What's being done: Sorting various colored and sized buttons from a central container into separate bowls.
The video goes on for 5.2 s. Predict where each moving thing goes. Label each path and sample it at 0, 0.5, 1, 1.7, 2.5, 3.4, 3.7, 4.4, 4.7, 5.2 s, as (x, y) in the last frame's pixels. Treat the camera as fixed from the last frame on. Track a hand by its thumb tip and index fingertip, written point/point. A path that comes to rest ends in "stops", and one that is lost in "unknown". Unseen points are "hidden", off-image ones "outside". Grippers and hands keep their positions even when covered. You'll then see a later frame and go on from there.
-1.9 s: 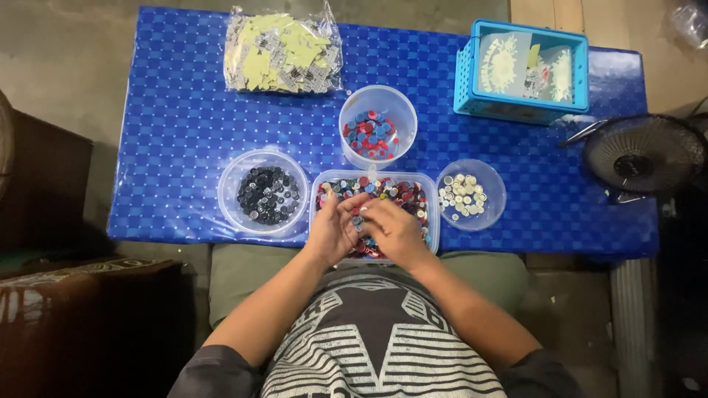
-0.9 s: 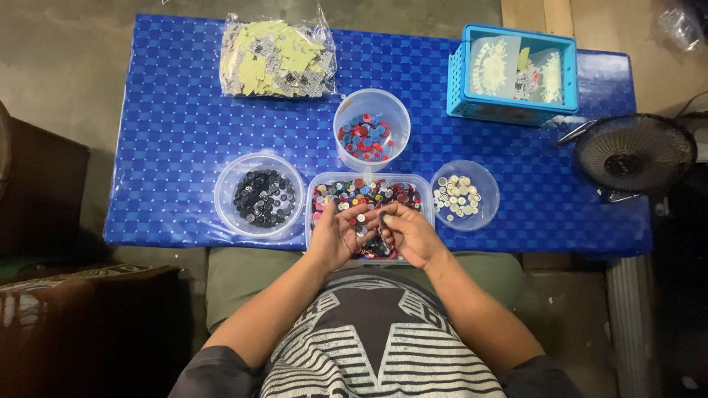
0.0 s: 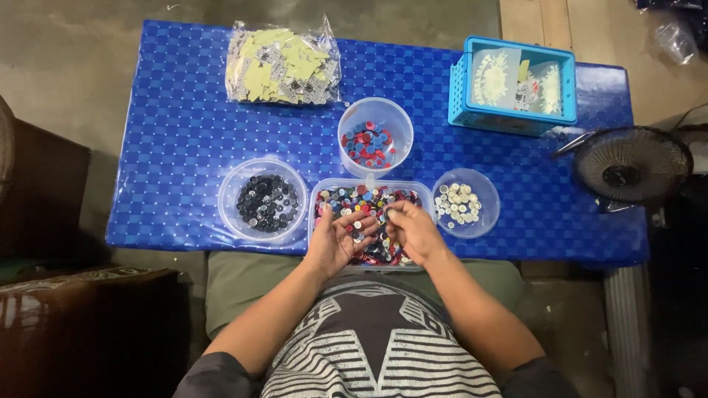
dark gray button: (386, 211) (371, 173) hidden hidden hidden hidden hidden hidden hidden hidden
small white button: (357, 224) (353, 223) (355, 218) (373, 221) (454, 197) hidden hidden hidden hidden hidden
right hand: (390, 214)/(385, 209) (373, 173)/(370, 166) (358, 214)/(352, 209) (372, 221)/(366, 218) (458, 210)/(455, 197) (373, 220)/(372, 223) (372, 222)/(373, 224) (372, 223)/(371, 220) (359, 230)/(367, 231) (418, 194)/(382, 204)

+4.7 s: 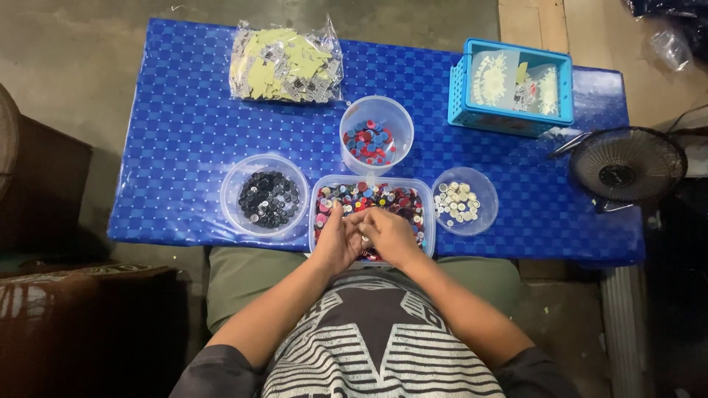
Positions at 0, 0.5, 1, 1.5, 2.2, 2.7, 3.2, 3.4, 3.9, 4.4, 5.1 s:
left hand: (336, 202)/(376, 209) (324, 202)/(368, 211) (323, 202)/(366, 210) (329, 202)/(366, 207) (324, 201)/(367, 210) (325, 203)/(360, 216) (327, 203)/(368, 211) (330, 204)/(369, 210) (348, 211)/(345, 202) (361, 220)/(353, 218) (370, 213)/(368, 209)
right hand: (360, 226)/(368, 228) (419, 191)/(383, 201) (419, 196)/(401, 197) (353, 231)/(354, 217) (406, 213)/(406, 220) (346, 203)/(338, 186) (370, 226)/(371, 228) (393, 222)/(392, 224) (468, 217)/(471, 206) (386, 222)/(392, 212) (403, 211)/(392, 202)

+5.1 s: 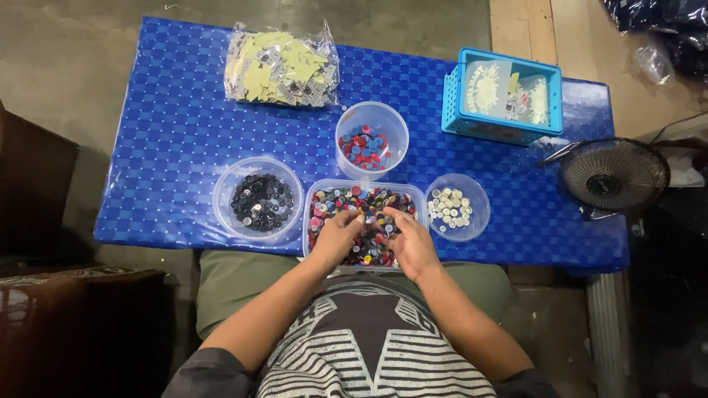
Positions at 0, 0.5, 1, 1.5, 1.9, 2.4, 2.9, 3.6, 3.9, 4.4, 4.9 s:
handful of dark buttons: hidden (369, 229) (366, 238) (366, 241) (361, 247) (351, 246) (363, 245) (359, 236) (357, 240) (362, 239) (363, 240)
left hand: (365, 219)/(362, 214) (359, 206)/(378, 218) (346, 204)/(381, 221) (346, 205)/(385, 222) (344, 213)/(378, 232) (333, 209)/(364, 218) (340, 209)/(378, 222) (332, 208)/(368, 220) stops
right hand: (396, 216)/(386, 208) (388, 214)/(370, 207) (375, 231)/(373, 220) (376, 230)/(377, 232) (381, 235)/(381, 231) (320, 205)/(315, 193) (359, 239)/(364, 234) (366, 224)/(363, 210) (357, 237)/(355, 224) (374, 224)/(370, 220) (380, 224)/(375, 221)

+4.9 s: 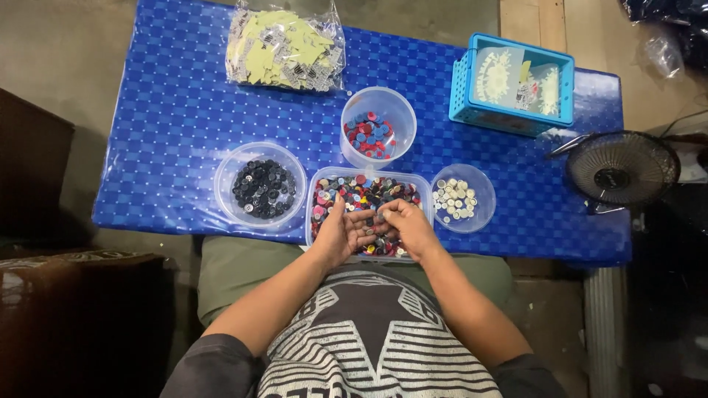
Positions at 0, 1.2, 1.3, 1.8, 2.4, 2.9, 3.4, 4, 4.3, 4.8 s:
left hand: (335, 195)/(375, 211) (334, 195)/(368, 211) (333, 197)/(367, 209) (344, 196)/(367, 210) (356, 219)/(353, 211) (356, 200)/(346, 208) (381, 216)/(358, 208) (373, 212)/(374, 203) (365, 200)/(369, 190) (362, 215)/(358, 210)
right hand: (384, 213)/(380, 209) (349, 199)/(340, 188) (361, 211)/(357, 208) (380, 218)/(378, 218) (394, 189)/(397, 182) (403, 225)/(401, 218) (404, 226)/(400, 219) (400, 220)/(396, 213) (384, 196)/(378, 184) (382, 220)/(383, 216)

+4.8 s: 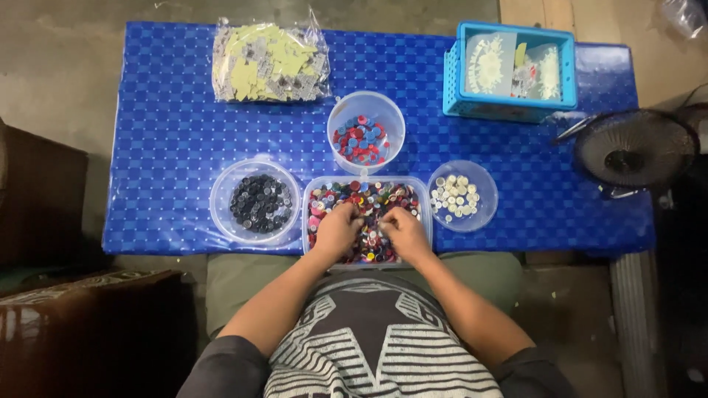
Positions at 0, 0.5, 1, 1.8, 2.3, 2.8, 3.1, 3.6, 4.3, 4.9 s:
left hand: (361, 222)/(356, 216) (349, 223)/(350, 217) (358, 188)/(351, 180) (350, 229)/(349, 223) (344, 227)/(341, 220) (300, 213)/(299, 209) (300, 214)/(299, 210) (327, 212)/(324, 206) (342, 232)/(337, 228) (349, 217)/(348, 207)
right hand: (382, 225)/(383, 221) (378, 220)/(380, 217) (393, 220)/(390, 211) (358, 154)/(361, 144) (366, 151)/(367, 149) (355, 236)/(359, 234) (340, 202)/(336, 193) (372, 214)/(376, 210) (379, 201)/(384, 209) (366, 204)/(367, 201)

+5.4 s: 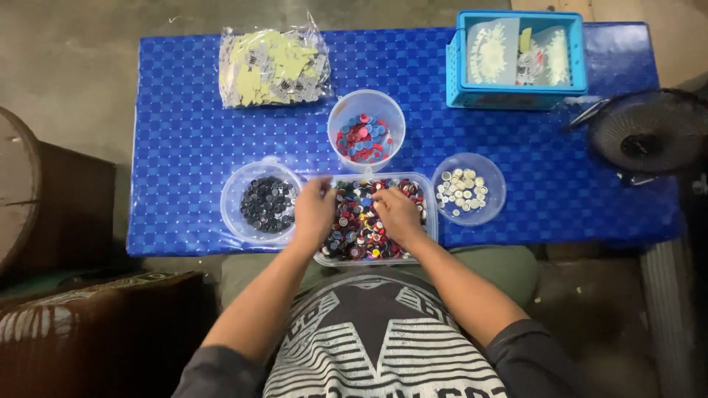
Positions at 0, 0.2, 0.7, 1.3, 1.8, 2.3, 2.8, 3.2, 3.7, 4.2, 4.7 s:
handful of white, green and blue buttons: hidden hidden hidden hidden (356, 215) (363, 230) (354, 232) (363, 239) stops
left hand: (333, 191)/(332, 181) (328, 224)/(330, 215) (350, 215)/(350, 208) (374, 241)/(352, 230) (358, 220)/(357, 211) (333, 207)/(365, 210) (328, 205)/(363, 213) (337, 208)/(371, 220) (337, 210)/(373, 219) (334, 208)/(367, 216) (333, 207)/(375, 216)
right hand: (375, 204)/(373, 199) (365, 206)/(365, 199) (375, 184)/(373, 182) (409, 215)/(402, 210) (404, 223)/(400, 219) (385, 228)/(382, 222) (388, 224)/(387, 215) (367, 222)/(368, 220) (355, 233)/(363, 231) (316, 204)/(313, 200) (358, 228)/(370, 227)

